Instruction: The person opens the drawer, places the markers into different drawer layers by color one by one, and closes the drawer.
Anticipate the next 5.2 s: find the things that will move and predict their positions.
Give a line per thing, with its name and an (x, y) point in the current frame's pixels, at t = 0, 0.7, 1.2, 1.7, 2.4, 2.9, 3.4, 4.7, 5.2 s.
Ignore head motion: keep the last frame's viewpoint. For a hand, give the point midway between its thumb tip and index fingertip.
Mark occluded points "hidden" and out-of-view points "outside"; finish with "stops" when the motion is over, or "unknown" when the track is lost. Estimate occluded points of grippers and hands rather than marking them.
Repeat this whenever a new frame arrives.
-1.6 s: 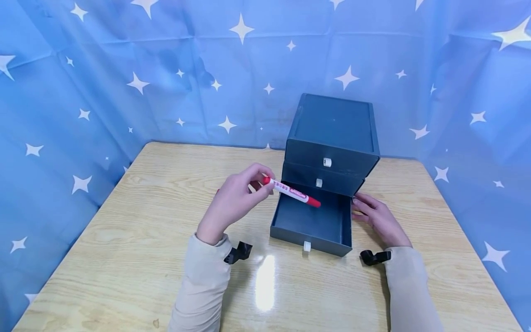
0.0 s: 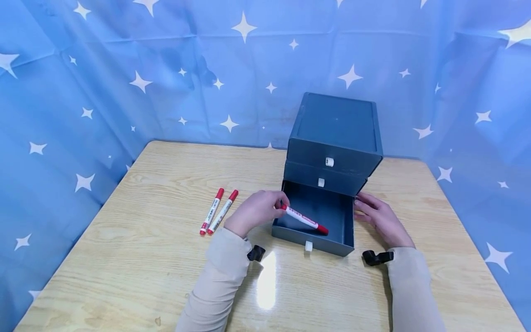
red-capped white marker: (304, 219) (310, 227) (314, 231) hidden hidden hidden hidden hidden hidden
left hand: (293, 212) (296, 220) (299, 223) (297, 226) (294, 212) (275, 202) (254, 192) (243, 192) (248, 199)

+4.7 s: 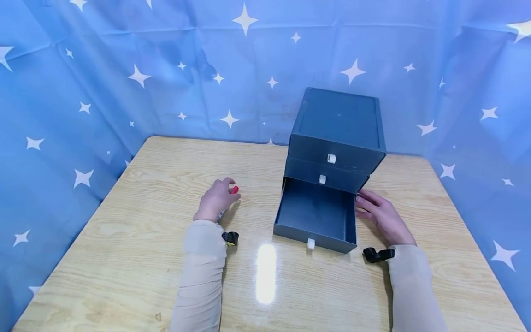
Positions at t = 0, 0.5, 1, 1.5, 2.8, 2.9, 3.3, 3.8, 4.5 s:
red-capped white marker: (224, 208) (232, 209) (235, 212) (235, 211) (243, 207) (245, 207) (253, 202) (259, 192) (267, 185)
left hand: (243, 189) (249, 195) (249, 201) (252, 195) (253, 184) (254, 184) (259, 182) (263, 181) (266, 177)

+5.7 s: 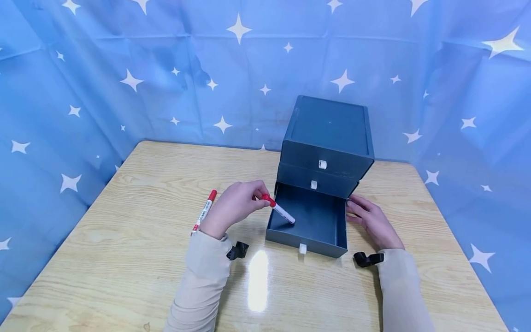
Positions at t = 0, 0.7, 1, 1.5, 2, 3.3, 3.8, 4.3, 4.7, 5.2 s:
red-capped white marker: (279, 209) (283, 214) (287, 218) (293, 224) (295, 225) (301, 232) stops
left hand: (275, 203) (276, 206) (279, 208) (280, 214) (281, 217) (284, 221) (285, 221) (281, 204) (268, 196) (246, 187)

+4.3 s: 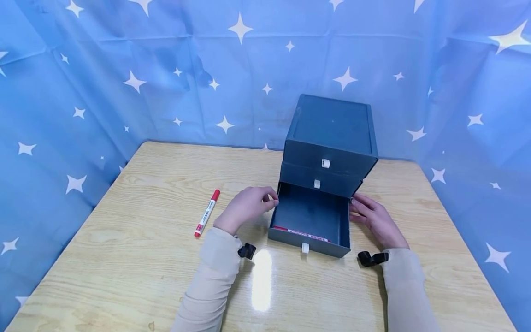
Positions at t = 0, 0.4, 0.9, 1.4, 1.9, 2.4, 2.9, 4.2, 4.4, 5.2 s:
red-capped white marker: (207, 213) (207, 213) (207, 213) (207, 213) (207, 213) (215, 215) (218, 216) (226, 206) (230, 205) (251, 194)
left hand: (284, 203) (270, 195) (249, 187) (237, 186) (226, 189) (231, 202) (233, 202) (244, 185) (246, 184) (253, 186)

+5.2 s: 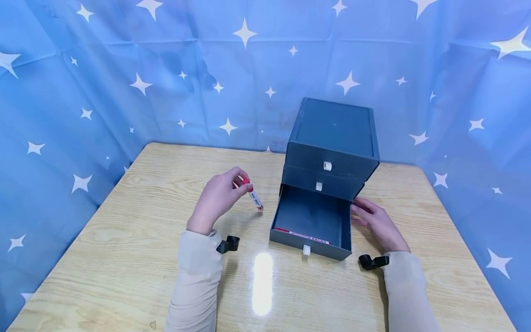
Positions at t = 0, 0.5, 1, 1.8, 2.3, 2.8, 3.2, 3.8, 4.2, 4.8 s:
red-capped white marker: (254, 195) (257, 192) (263, 191) (280, 198) (287, 207) (290, 214) (292, 217) (295, 220) (299, 223) (303, 227)
left hand: (256, 187) (259, 185) (262, 184) (275, 191) (282, 200) (286, 206) (285, 208) (288, 211) (289, 216) (289, 221)

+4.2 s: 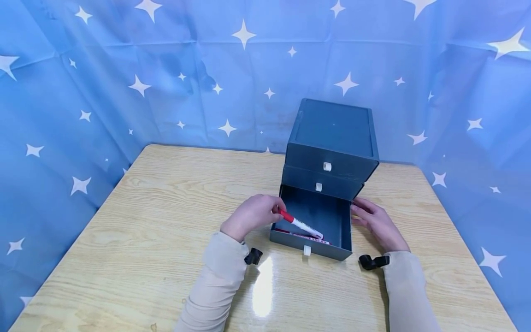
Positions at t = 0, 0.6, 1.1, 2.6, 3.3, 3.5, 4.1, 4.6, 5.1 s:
red-capped white marker: (300, 224) (304, 228) (307, 230) (309, 203) (309, 203) (309, 203) (309, 203) hidden hidden
dark blue drawer with white pull tab: (312, 225) (312, 225) (312, 225) (312, 225) (314, 225) (314, 223) (316, 213) (316, 207) (316, 205)
left hand: (289, 216) (289, 222) (290, 224) (287, 235) (283, 234) (284, 231) (286, 217) (288, 210) (290, 204)

